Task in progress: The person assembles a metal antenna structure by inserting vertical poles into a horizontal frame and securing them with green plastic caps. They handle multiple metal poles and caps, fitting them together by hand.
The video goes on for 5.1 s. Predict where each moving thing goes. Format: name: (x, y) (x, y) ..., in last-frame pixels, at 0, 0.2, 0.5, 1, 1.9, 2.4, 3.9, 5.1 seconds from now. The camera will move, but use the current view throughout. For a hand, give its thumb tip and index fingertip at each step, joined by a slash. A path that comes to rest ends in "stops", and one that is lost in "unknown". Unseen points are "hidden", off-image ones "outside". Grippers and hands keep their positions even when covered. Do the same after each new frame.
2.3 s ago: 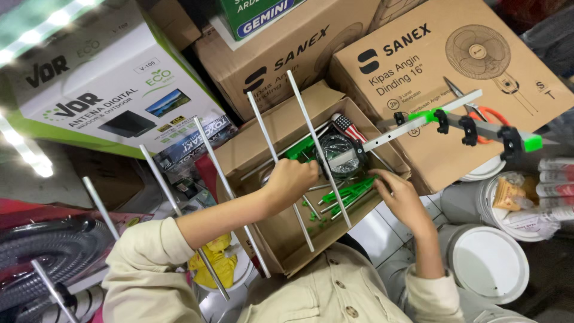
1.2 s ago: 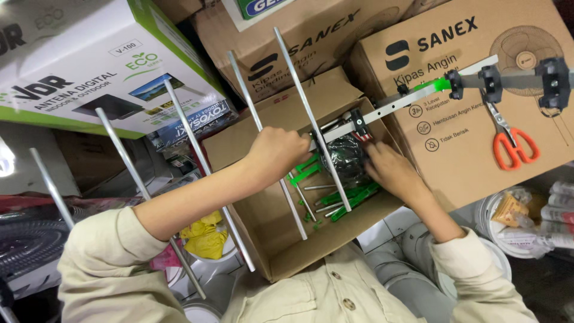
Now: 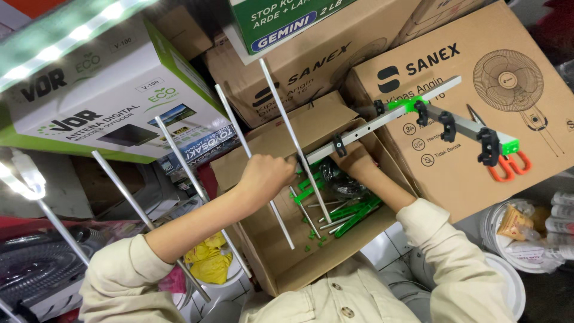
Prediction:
metal antenna frame with cross rods and green fittings: (303, 161) (302, 162) (303, 161) (309, 163) (343, 202) (335, 212) (328, 222) (328, 222)
thin aluminium rod: hidden hidden (325, 210) (439, 188) (403, 176) (370, 185) (367, 200) (370, 201)
left hand: (283, 172)/(281, 170) (286, 173)/(280, 171) (284, 172)/(280, 171) (296, 177)/(284, 174) (328, 221)/(319, 206) (322, 225)/(314, 214) (375, 210)/(346, 202) (387, 193)/(373, 202)
right hand: (334, 152)/(332, 148) (331, 158)/(338, 150) (348, 163)/(339, 160) (376, 181)/(370, 174) (395, 225)/(388, 233) (382, 226)/(375, 214) (375, 228)/(371, 204) (372, 229)/(378, 204)

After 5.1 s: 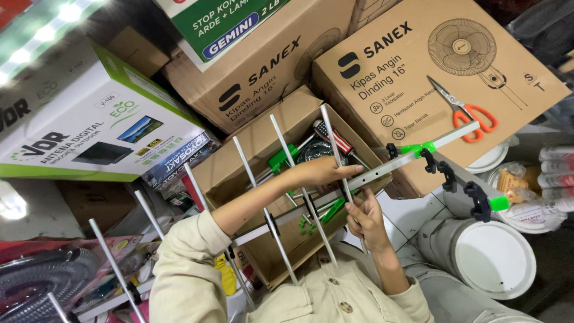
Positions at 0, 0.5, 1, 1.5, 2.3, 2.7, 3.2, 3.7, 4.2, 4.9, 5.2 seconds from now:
metal antenna frame with cross rods and green fittings: (308, 205) (307, 205) (312, 204) (313, 202) (319, 205) (320, 202) stops
thin aluminium rod: (344, 179) (341, 181) (347, 181) (348, 183) (350, 190) (352, 186) (346, 179) stops
left hand: (357, 168)/(349, 180) (349, 169)/(315, 174) (366, 164)/(350, 163) (362, 163)/(348, 162) (338, 207)/(306, 203) (338, 205)/(322, 205) (340, 199)/(320, 197) (338, 201)/(321, 198) (329, 206)/(322, 204) (339, 205)/(324, 204) (340, 205)/(321, 202)
right hand: (350, 205)/(354, 181) (345, 203)/(349, 178) (343, 206)/(348, 185) (347, 206)/(350, 183) (363, 216)/(367, 197) (369, 221)/(359, 218) (361, 209)/(352, 208) (357, 207)/(346, 206) (365, 204)/(354, 208) (370, 209)/(363, 216) (368, 226)/(359, 223)

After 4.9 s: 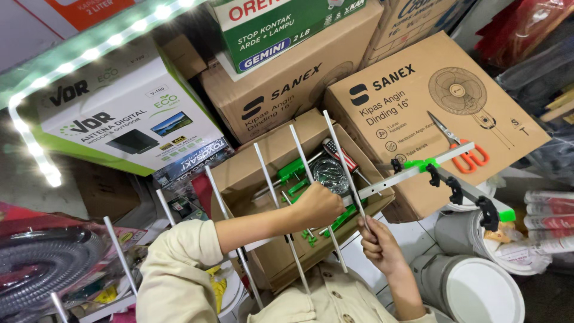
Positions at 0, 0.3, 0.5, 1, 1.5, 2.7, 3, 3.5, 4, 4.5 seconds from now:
metal antenna frame with cross rods and green fittings: (321, 206) (321, 205) (322, 209) (324, 214) (325, 213) (316, 198) (319, 183) (346, 136) (323, 141) (325, 145)
thin aluminium rod: (351, 182) (350, 184) (350, 185) (353, 187) (415, 128) (415, 128) (415, 128) (415, 128) (419, 105) (423, 100)
left hand: (342, 212)/(327, 210) (343, 212)/(325, 208) (343, 213)/(324, 209) (346, 218)/(324, 210) (310, 230)/(282, 216) (313, 219)/(286, 173) (298, 193)/(293, 188) (320, 144)/(317, 146) (303, 151)/(303, 147) (306, 155)/(313, 144)
right hand: (370, 219)/(363, 225) (368, 235)/(360, 231) (375, 236)/(371, 240) (374, 241)/(368, 252) (392, 205)/(378, 198) (472, 155)/(463, 143) (453, 152)/(444, 143) (473, 122)/(464, 113) (427, 131)/(425, 121) (420, 131)/(426, 118)

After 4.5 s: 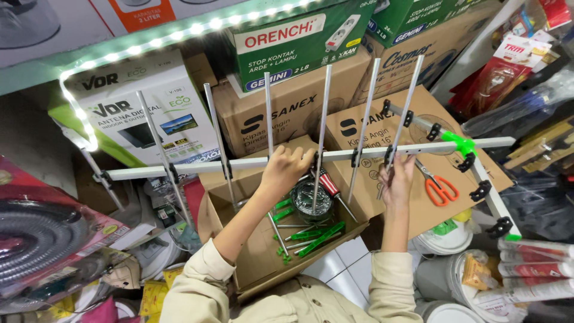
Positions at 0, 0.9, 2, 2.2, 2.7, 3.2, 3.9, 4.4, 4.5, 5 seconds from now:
thin aluminium rod: (401, 126) (400, 128) (403, 129) (405, 131) (399, 138) (399, 147) (411, 146) (411, 146) (399, 148) (396, 151)
left hand: (300, 161)/(307, 152) (296, 160)/(304, 151) (298, 158)/(300, 156) (296, 161)/(302, 153) (305, 167)/(306, 155) (310, 168)/(303, 162) (314, 169)/(309, 162) (313, 168)/(311, 160) (310, 173)/(307, 160) (310, 168)/(306, 164)
right hand: (399, 154)/(405, 145) (392, 173)/(382, 176) (396, 171)/(388, 178) (392, 179)/(383, 184) (398, 179)/(389, 188) (393, 185)/(384, 189) stops

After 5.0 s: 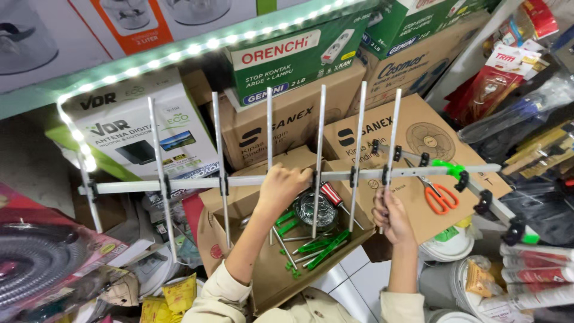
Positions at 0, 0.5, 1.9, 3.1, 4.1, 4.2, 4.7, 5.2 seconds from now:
metal antenna frame with cross rods and green fittings: (317, 177) (316, 176) (312, 175) (320, 176) (317, 175) (317, 175) (322, 176) (332, 175)
left hand: (306, 180)/(302, 177) (303, 182)/(301, 175) (299, 176)/(298, 176) (306, 179)/(301, 181) (303, 181)/(302, 176) (301, 178)/(301, 176) (315, 183)/(315, 169) (302, 183)/(282, 182)
right hand: (389, 191)/(381, 198) (393, 191)/(374, 195) (348, 195)/(342, 193) (358, 195)/(351, 197) (361, 208)/(368, 200) (357, 212)/(361, 205) (323, 201)/(315, 202) (338, 195)/(328, 202)

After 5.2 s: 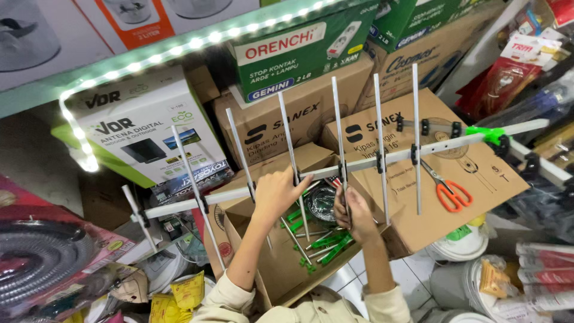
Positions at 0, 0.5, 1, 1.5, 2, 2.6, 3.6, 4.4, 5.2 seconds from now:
metal antenna frame with cross rods and green fittings: (343, 169) (344, 165) (344, 163) (342, 168) (339, 160) (344, 163) (363, 159) (359, 149) (378, 153)
left hand: (312, 177)/(292, 176) (314, 175)/(295, 177) (313, 176)/(297, 172) (313, 177)/(296, 176) (310, 172)/(294, 173) (314, 174)/(300, 173) (262, 161)/(244, 149) (294, 163)/(279, 176) (298, 163)/(289, 174)
right hand: (349, 189)/(339, 196) (352, 190)/(341, 195) (349, 190)/(349, 185) (348, 193)/(337, 197) (358, 197)/(348, 194) (350, 193)/(350, 193) (368, 165)/(364, 168) (338, 182)/(328, 180) (335, 186)/(332, 187)

